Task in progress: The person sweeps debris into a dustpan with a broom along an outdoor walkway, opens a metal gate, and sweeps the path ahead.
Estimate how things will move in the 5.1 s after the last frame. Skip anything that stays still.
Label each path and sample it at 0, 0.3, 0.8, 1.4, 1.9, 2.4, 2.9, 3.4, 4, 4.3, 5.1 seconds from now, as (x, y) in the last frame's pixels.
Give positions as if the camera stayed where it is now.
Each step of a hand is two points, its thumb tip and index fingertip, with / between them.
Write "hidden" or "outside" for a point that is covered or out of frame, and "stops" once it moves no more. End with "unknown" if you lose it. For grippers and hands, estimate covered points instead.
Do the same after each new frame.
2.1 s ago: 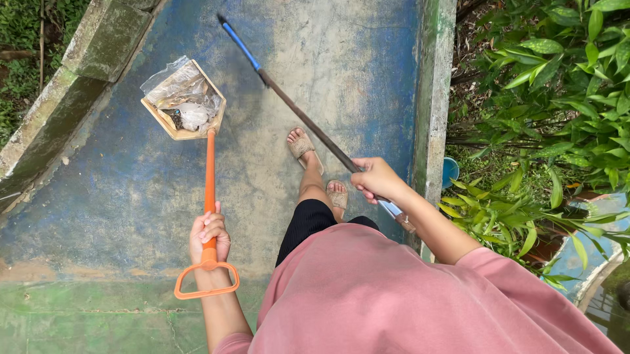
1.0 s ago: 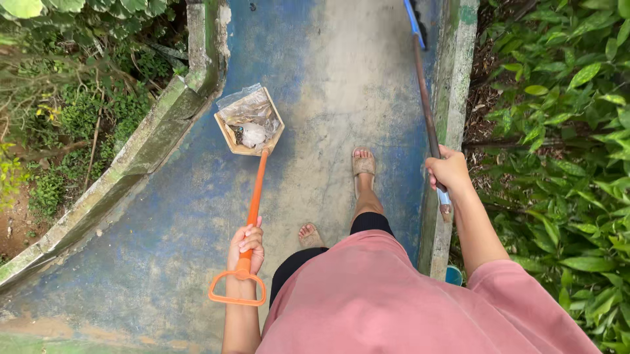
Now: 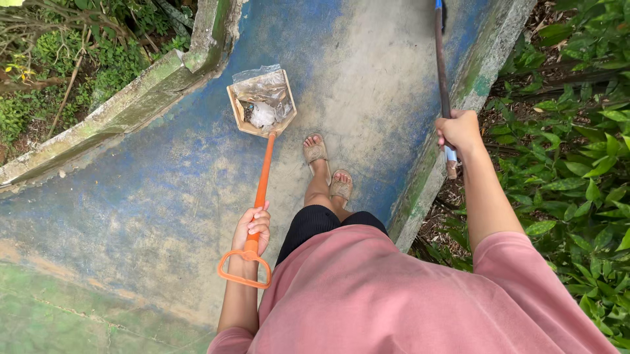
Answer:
long-handled orange dustpan: (272, 141) (266, 120) (265, 97) (298, 79) (298, 77) (302, 69) (304, 81) (296, 99) (274, 95) (264, 82) (255, 73)
blue broom with wooden handle: (442, 79) (341, 53) (407, 16) outside outside outside (376, 7) outside outside outside outside
left hand: (257, 208)/(267, 202) (253, 185)/(263, 180) (259, 171)/(268, 164) (302, 150)/(310, 143) (317, 145)/(322, 140) (317, 129)/(323, 125) (322, 138)/(327, 135) (319, 153)/(323, 149) (293, 126)/(294, 130) (270, 95)/(270, 100) (252, 77)/(252, 82)
right hand: (433, 126)/(434, 127) (359, 111)/(361, 113) (429, 86)/(429, 67) (445, 20)/(443, 21) outside (439, 3)/outside (442, 33)/(429, 18) (489, 24)/(486, 24) (413, 10)/(403, 11) outside outside

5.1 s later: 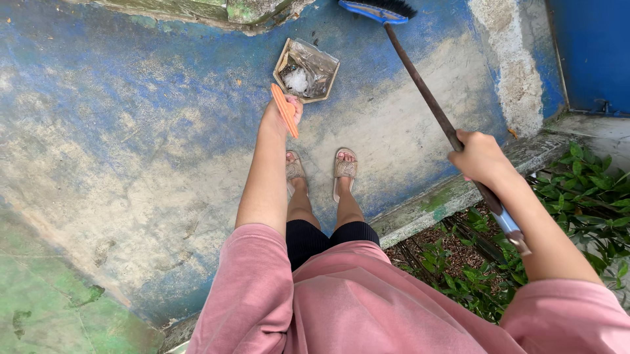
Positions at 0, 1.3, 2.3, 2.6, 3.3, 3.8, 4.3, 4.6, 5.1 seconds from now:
long-handled orange dustpan: (297, 94) (294, 100) (271, 112) (270, 119) (257, 183) (220, 228) (180, 257) (165, 258) (100, 235)
blue broom with wooden handle: (430, 101) (435, 145) (405, 175) (452, 163) (442, 112) (296, 178) (333, 157) (204, 151) (184, 139)
left hand: (292, 95)/(288, 99) (291, 113)/(288, 117) (265, 124)/(266, 126) (261, 153)/(266, 155) (252, 249)/(261, 239) (230, 284)/(237, 272) (204, 311)/(211, 299) (186, 318)/(193, 306) (131, 296)/(139, 282)
right hand: (452, 156)/(456, 145) (478, 218)/(477, 185) (449, 239)/(446, 213) (485, 232)/(486, 229) (434, 150)/(436, 147) (319, 207)/(321, 206) (324, 185)/(334, 179) (208, 179)/(208, 177) (225, 186)/(230, 184)

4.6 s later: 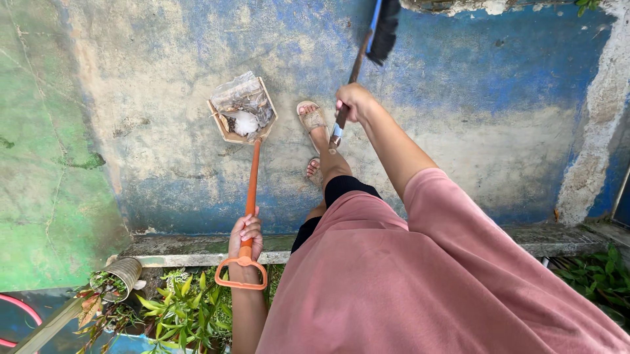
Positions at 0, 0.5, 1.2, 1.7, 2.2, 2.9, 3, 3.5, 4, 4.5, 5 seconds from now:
long-handled orange dustpan: (257, 148) (218, 89) (156, 52) (107, 47) (77, 49) outside outside outside outside outside outside
blue broom with wooden handle: (356, 69) (388, 38) (304, 6) (298, 114) outside outside outside outside outside outside (43, 6)
left hand: (246, 216)/(256, 208) (214, 163)/(226, 155) (149, 124)/(164, 118) (101, 117)/(119, 113) (81, 119)/(100, 114) (63, 74)/(83, 69) (59, 59)/(79, 55) (15, 3)/outside outside outside outside
right hand: (340, 97)/(338, 96) (399, 101)/(402, 102) (316, 59)/(322, 56) (292, 108)/(292, 107) outside outside outside outside outside outside outside

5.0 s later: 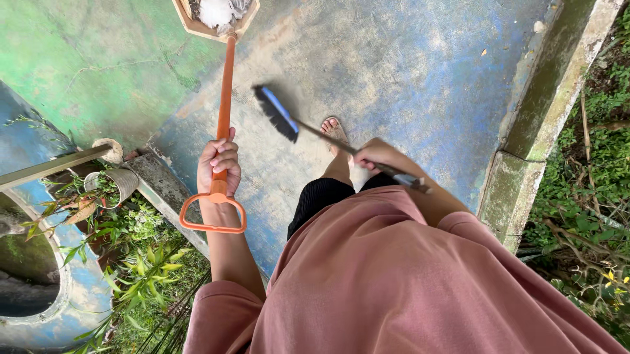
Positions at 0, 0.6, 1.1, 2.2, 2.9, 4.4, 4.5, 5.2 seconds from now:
long-handled orange dustpan: (229, 61) (175, 1) outside outside outside outside outside hidden
blue broom with wooden handle: (333, 142) (410, 18) (284, 24) outside outside outside outside hidden
left hand: (220, 139)/(232, 130) (166, 92)/(181, 81) (145, 2)/outside outside outside outside outside unknown
right hand: (358, 162)/(364, 163) (409, 65)/(406, 58) (315, 54)/(320, 53) outside outside outside outside outside

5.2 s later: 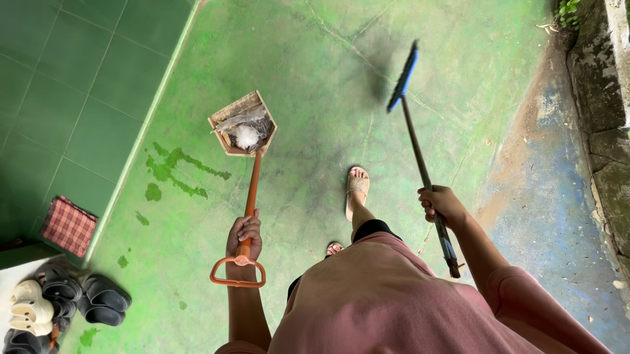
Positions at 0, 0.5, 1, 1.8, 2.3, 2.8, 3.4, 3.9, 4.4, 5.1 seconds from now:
long-handled orange dustpan: (258, 160) (293, 86) (358, 29) outside outside outside outside outside outside outside
blue broom with wooden handle: (415, 146) (392, 122) (509, 102) (519, 62) outside outside outside outside (609, 49) (618, 108)
left hand: (246, 216)/(258, 208) (266, 141)/(277, 138) (309, 66)/(321, 71) outside outside outside outside outside outside outside
right hand: (421, 196)/(419, 194) (408, 147)/(410, 150) (488, 134)/(485, 138) (501, 82)/(497, 83) (491, 2)/(485, 4) (562, 9)/(562, 11) outside outside (580, 56)/(577, 57) (591, 119)/(588, 119)

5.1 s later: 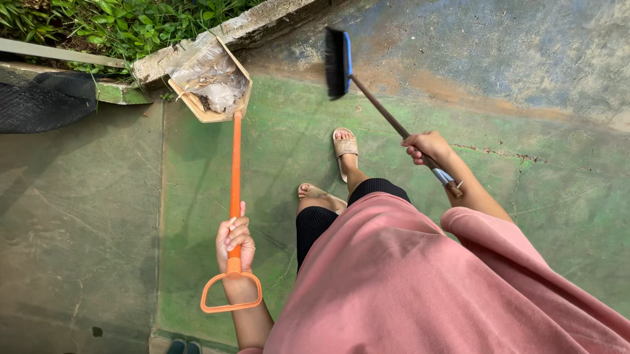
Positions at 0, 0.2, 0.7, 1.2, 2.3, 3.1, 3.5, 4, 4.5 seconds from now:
long-handled orange dustpan: (237, 130) (253, 128) (298, 164) (350, 176) (489, 80) (440, 69) (457, 58) (496, 47) (531, 32)
blue broom with wooden handle: (384, 111) (440, 97) (389, 138) (487, 146) (617, 114) (542, 38) outside outside outside
left hand: (231, 220)/(242, 203) (251, 222)/(260, 205) (298, 255)/(305, 238) (346, 259)/(353, 244) (465, 170)/(470, 159) (431, 167)/(433, 156) (434, 151)/(438, 142) (473, 134)/(475, 127) (513, 113)/(514, 109)
right hand: (405, 142)/(404, 144) (445, 140)/(446, 140) (409, 164)/(412, 166) (502, 190)/(498, 186) outside (556, 72)/(559, 74) outside outside outside

